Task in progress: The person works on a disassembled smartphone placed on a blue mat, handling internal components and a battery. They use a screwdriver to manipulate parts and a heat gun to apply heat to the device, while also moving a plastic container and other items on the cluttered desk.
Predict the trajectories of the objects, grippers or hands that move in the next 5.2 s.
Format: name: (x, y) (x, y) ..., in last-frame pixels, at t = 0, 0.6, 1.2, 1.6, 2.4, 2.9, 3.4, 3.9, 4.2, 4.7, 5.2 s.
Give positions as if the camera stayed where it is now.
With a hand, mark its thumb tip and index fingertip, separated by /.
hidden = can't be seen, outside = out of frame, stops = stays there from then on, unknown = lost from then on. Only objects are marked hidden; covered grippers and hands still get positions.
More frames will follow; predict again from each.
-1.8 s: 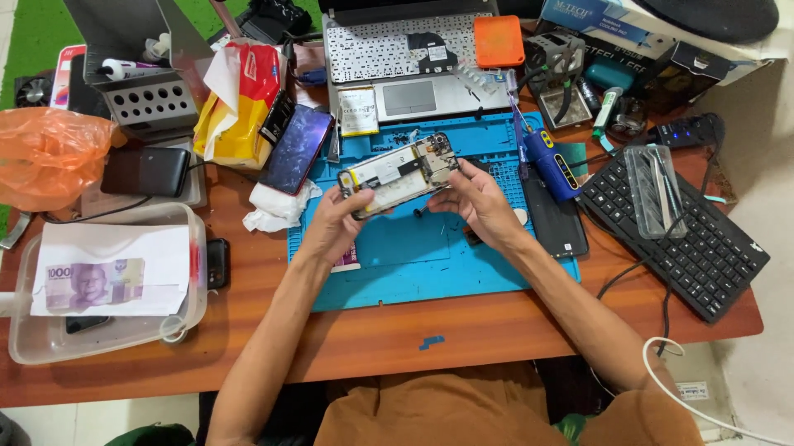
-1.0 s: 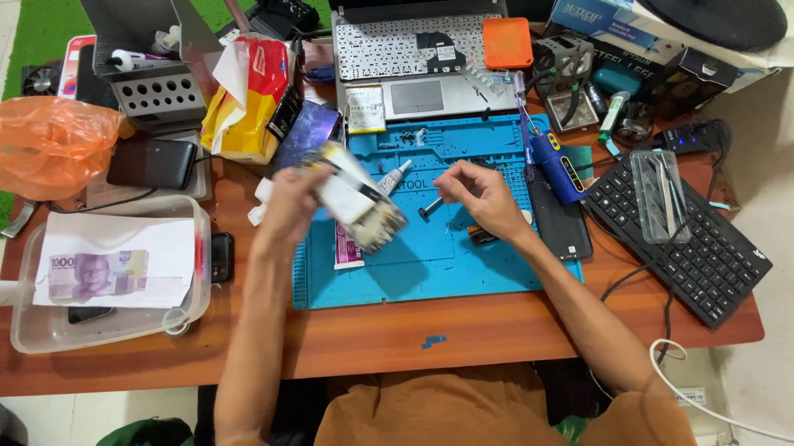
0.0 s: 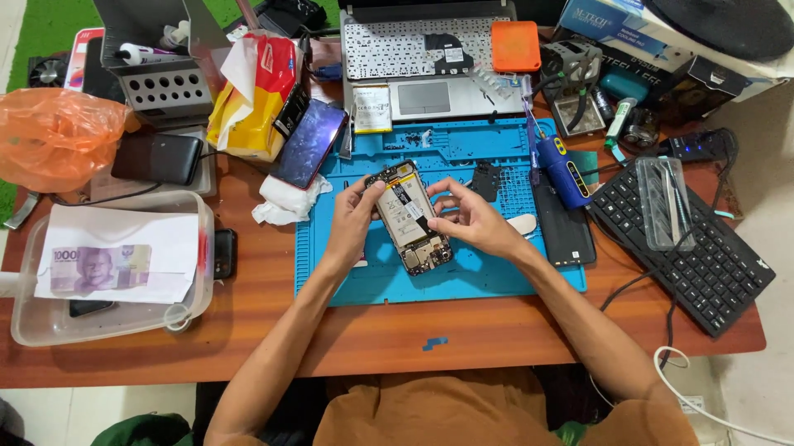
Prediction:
disassembled smartphone: (408, 218) (406, 220) (406, 221) (409, 230) (368, 225) (299, 222) (333, 213) (403, 230) (403, 238) (403, 246) (404, 246)
blue corded heat tool: (563, 172) (563, 172) (563, 172) (558, 164) (577, 164) (558, 157) (566, 171) stops
blue-screened phone with red edge: (309, 145) (309, 145) (309, 145) (309, 145) (309, 145) (309, 145) (309, 145) (309, 145) (309, 133) (307, 119) (277, 159)
left hand: (383, 180)/(395, 171) (384, 181)/(398, 190) (382, 180)/(394, 184) (393, 185)/(405, 191) (368, 177)/(366, 187) (294, 175)/(298, 178) (323, 161)/(317, 174) (371, 183)/(375, 165) (321, 154)/(316, 138) (302, 154)/(297, 125) (274, 185)/(281, 141)
right hand: (430, 222)/(420, 196) (429, 223)/(420, 199) (430, 227)/(423, 198) (541, 171)/(559, 140) (558, 165)/(580, 131) (542, 157)/(563, 124) (411, 211)/(405, 175) (403, 222)/(400, 177) (407, 229)/(405, 187) (407, 232)/(412, 195) (404, 231)/(410, 197)

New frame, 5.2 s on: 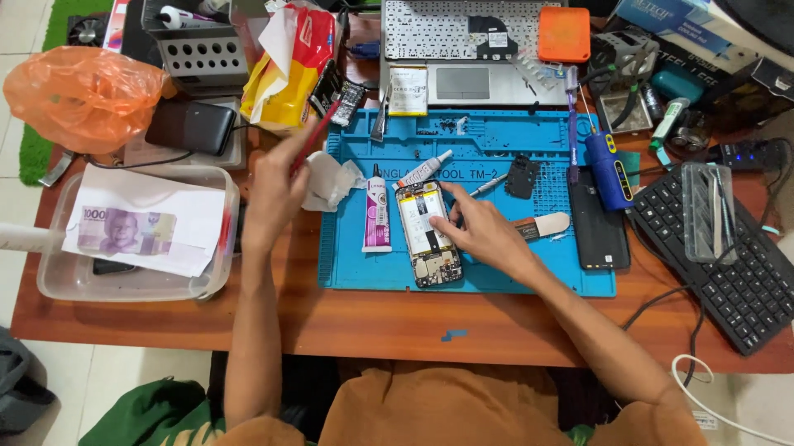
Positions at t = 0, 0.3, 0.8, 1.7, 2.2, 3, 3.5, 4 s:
blue corded heat tool: (609, 170) (609, 170) (609, 170) (609, 170) (613, 165) (625, 177) (704, 175) (623, 193)
blue-screened phone with red edge: (315, 136) (337, 137) (350, 138) (341, 153) stops
black phone back cover: (599, 223) (599, 223) (599, 223) (599, 223) (599, 223) (607, 229) (541, 171) (581, 198)
left hand: (308, 163)/(320, 118) (329, 164)/(340, 120) (343, 166)/(356, 130) (384, 162)/(373, 179) (435, 183)/(426, 191) (597, 205)/(600, 179) (525, 139)/(529, 103) (570, 157)/(571, 141)
right hand: (435, 220)/(444, 186) (438, 219)/(445, 186) (443, 219)/(449, 190) (606, 166)/(630, 147) (601, 175)/(636, 138) (609, 187)/(638, 173) (689, 154)/(692, 167) (610, 186)/(633, 183)

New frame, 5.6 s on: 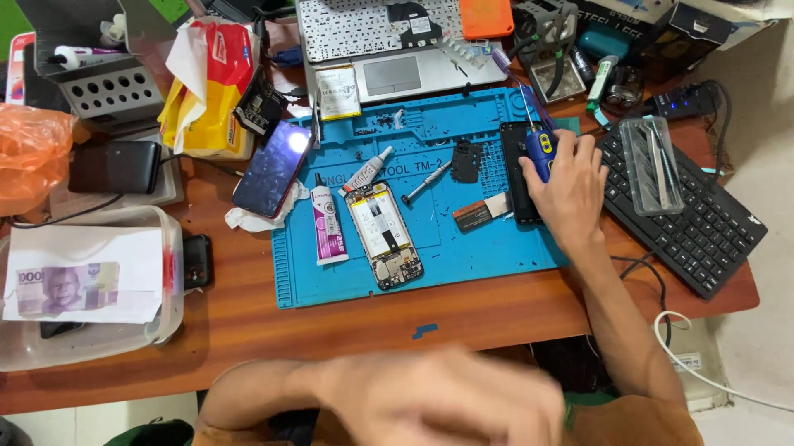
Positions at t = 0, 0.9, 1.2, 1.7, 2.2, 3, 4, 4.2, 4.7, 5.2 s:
blue-screened phone with red edge: (273, 168) (282, 151) (280, 162) (264, 178) stops
white papers with purple banknote: (82, 276) (82, 276) (82, 276) (82, 276) (91, 273) outside (75, 289) (75, 289) outside (23, 268)
clear plastic container: (82, 289) (82, 289) (82, 289) (82, 289) (82, 289) (82, 289) (93, 290) (93, 289) outside (12, 277)
left hand: outside (297, 173)/(267, 141) (295, 182)/(266, 153) (205, 200)/(198, 196) (41, 285)/(2, 245) outside outside outside outside outside
right hand: (524, 162)/(558, 136) (348, 106)/(353, 97) (281, 98)/(249, 62) (275, 105)/(207, 71) (81, 322)/(61, 264) outside (143, 213)/(157, 212) (144, 210)/(162, 218) (30, 136)/(74, 143) (86, 159)/(105, 169)

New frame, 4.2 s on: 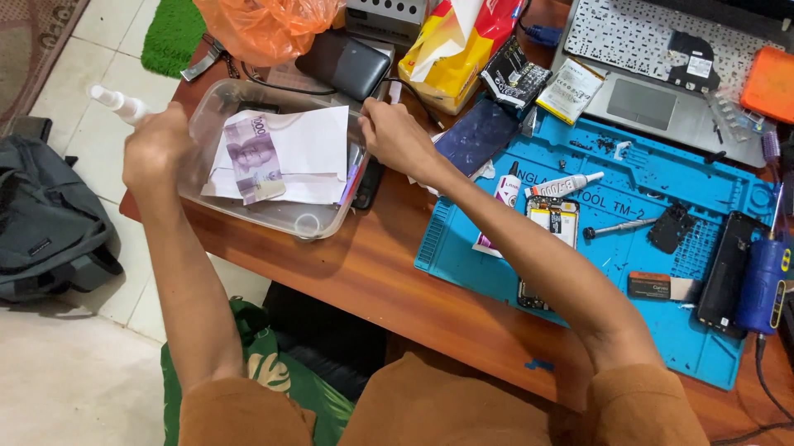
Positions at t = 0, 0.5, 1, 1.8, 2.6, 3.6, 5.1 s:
white papers with purple banknote: (278, 156) (233, 82) (263, 120) (298, 160) stops
clear plastic container: (273, 161) (220, 92) (247, 122) (287, 160) stops
white spray bottle: (124, 107) hidden hidden (191, 139) (203, 137) stops
left hand: (188, 149)/(175, 132) (59, 101)/(90, 42) (110, 117)/(140, 94) (188, 122)/(194, 130) (556, 147)/(527, 155) (562, 179)/(556, 166) (524, 99)/(539, 76)
right hand: (363, 117)/(371, 131) (362, 10)/(384, 33) (384, 52)/(388, 69) (417, 143)/(410, 113) (676, 206)/(671, 195) (659, 213)/(675, 190) (662, 211)/(666, 197)

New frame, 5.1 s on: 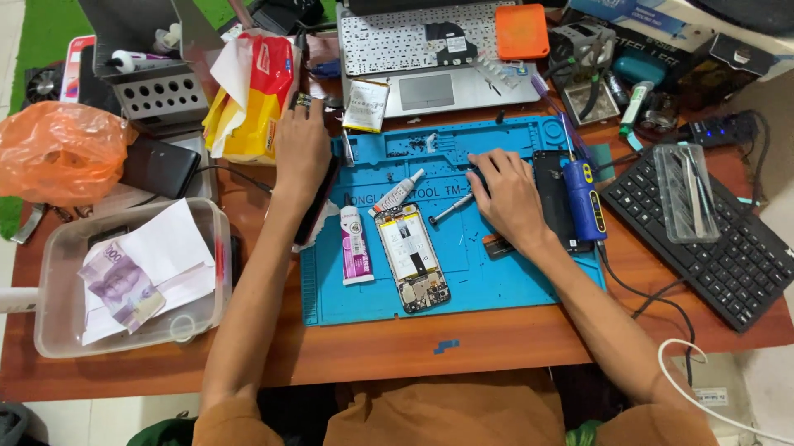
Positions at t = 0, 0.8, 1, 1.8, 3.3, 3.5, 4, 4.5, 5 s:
blue corded heat tool: (584, 199) (584, 199) (584, 199) (584, 199) (584, 199) (584, 199) (584, 199) (584, 199) (581, 184)
black phone battery: (316, 114) hidden hidden (252, 199) stops
left hand: (322, 132)/(320, 110) (287, 165)/(285, 166) (288, 172)/(280, 176) (336, 180)/(344, 167) (340, 154)/(349, 143) (343, 153)/(348, 146) (362, 152)/(358, 153) (368, 154)/(354, 167) (342, 164)/(364, 152)
right hand: (470, 174)/(470, 161) (468, 174)/(469, 160) (468, 174)/(468, 160) (468, 168)/(468, 161) (472, 142)/(473, 146) (472, 143)/(473, 146) (483, 164)/(478, 160) (444, 202)/(438, 199) (565, 143)/(578, 133)

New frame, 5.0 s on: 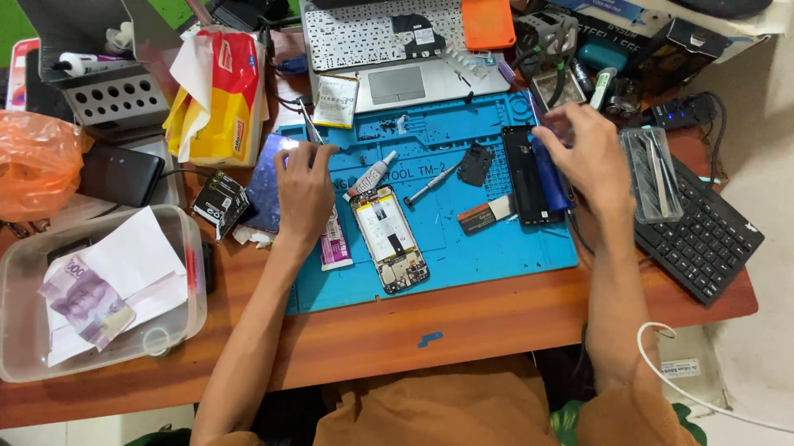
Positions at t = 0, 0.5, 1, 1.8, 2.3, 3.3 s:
blue corded heat tool: (551, 171) (581, 159) (591, 159) (582, 164) (566, 167) (564, 165)
black phone back cover: (528, 176) (528, 176) (527, 178) (454, 112) (418, 102) (482, 135)
left hand: (313, 162)/(336, 149) (443, 188)/(474, 175) (512, 193)/(511, 192) (417, 123)/(421, 112) (389, 94)/(392, 94) (462, 167)/(469, 174)
right hand: (534, 132)/(546, 121) (560, 143)/(562, 123) (571, 145)/(576, 119) (562, 153)/(567, 125) (541, 157)/(556, 131) (469, 204)/(502, 94)

